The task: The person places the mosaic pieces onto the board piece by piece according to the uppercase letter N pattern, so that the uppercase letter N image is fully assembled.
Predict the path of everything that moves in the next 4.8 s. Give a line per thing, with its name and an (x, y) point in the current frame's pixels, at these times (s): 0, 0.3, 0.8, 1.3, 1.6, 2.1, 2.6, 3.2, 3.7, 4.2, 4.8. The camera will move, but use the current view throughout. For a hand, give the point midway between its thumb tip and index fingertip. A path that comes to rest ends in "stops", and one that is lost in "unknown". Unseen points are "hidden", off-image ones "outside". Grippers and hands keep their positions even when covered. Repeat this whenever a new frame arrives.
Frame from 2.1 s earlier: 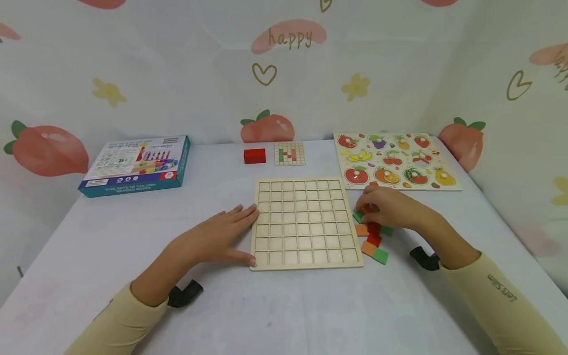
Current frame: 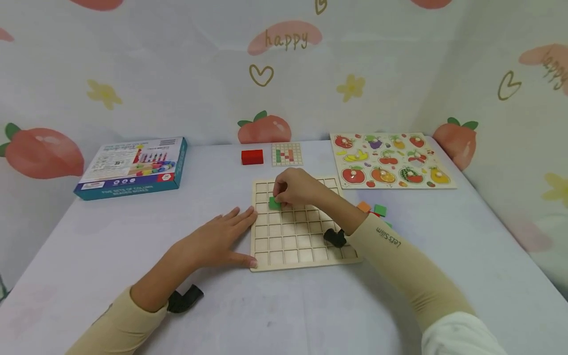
green square tile: (380, 210) (380, 210) (380, 210) (380, 210) (380, 210) (380, 210) (380, 210) (378, 209) (378, 209) (367, 202) (332, 201)
right hand: (272, 201) (272, 202) (272, 207) (284, 213) (319, 207) (373, 200) (381, 210) (376, 213) (378, 209) (365, 199) (331, 198)

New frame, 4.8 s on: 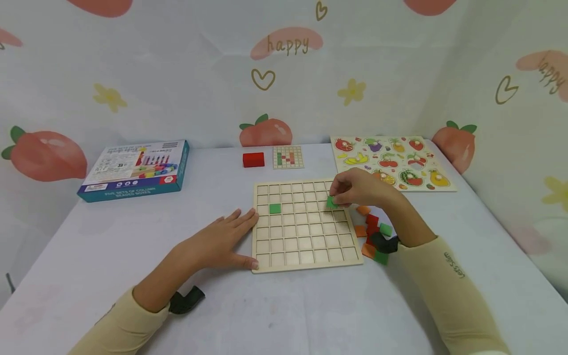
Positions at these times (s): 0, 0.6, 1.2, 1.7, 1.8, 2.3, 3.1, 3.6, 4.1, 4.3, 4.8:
green square tile: (333, 203) (302, 207) (279, 214) (276, 219) stops
green square tile: (381, 257) (381, 257) (381, 257) (381, 257) (381, 257) (381, 257) (381, 257) (380, 257) (381, 261) (381, 267) (357, 261)
right hand: (332, 200) (301, 206) (278, 211) (273, 217) (273, 218) (273, 217) (373, 239) (380, 261) (380, 267) (380, 272) (358, 262)

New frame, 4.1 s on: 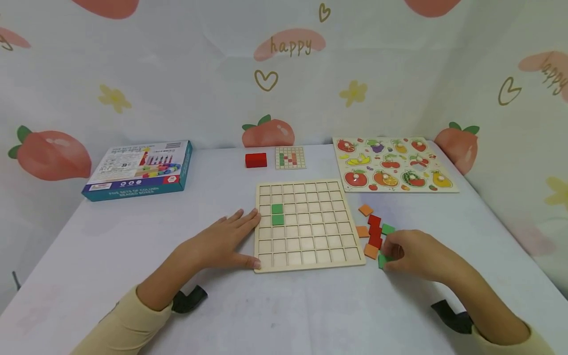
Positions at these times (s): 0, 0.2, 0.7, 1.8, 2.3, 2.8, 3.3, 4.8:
green square tile: (383, 261) (383, 267) (359, 261) (293, 229) (280, 231) stops
right hand: (382, 267) (382, 273) (360, 263) (292, 229) (280, 229) (276, 232) (281, 226) (386, 233)

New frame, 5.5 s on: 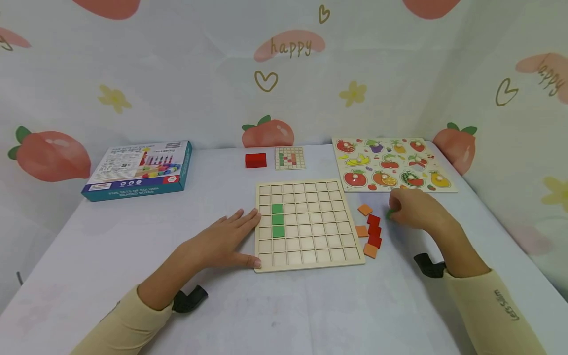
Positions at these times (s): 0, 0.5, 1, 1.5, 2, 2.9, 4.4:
green square tile: (390, 215) (373, 208) (342, 216) (288, 239) (278, 245) stops
right hand: (389, 217) (369, 210) (338, 216) (286, 239) (278, 245) (350, 225) (371, 227)

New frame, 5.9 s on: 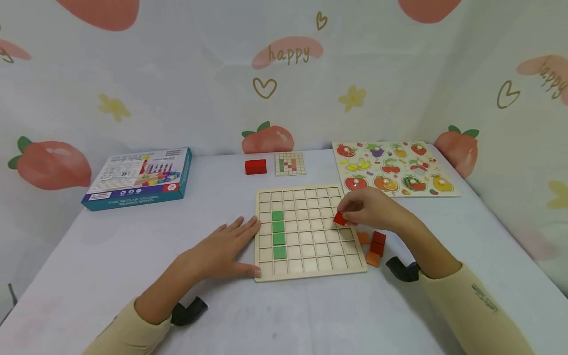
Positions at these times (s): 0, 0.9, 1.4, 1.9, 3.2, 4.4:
red square tile: (341, 218) (296, 217) (291, 226) stops
red square tile: (379, 238) hidden hidden hidden (379, 238) (369, 229)
right hand: (339, 216) (295, 216) (290, 223) (290, 226) (375, 245) (367, 234)

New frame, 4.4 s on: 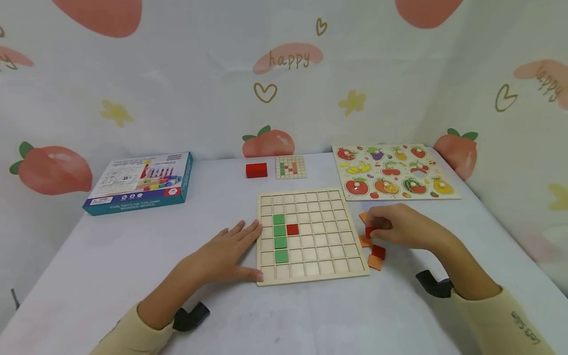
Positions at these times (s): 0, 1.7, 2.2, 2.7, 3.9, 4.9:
red square tile: (371, 232) (307, 241) stops
right hand: (368, 237) (308, 240) (310, 241) (335, 241) (370, 265) (370, 264)

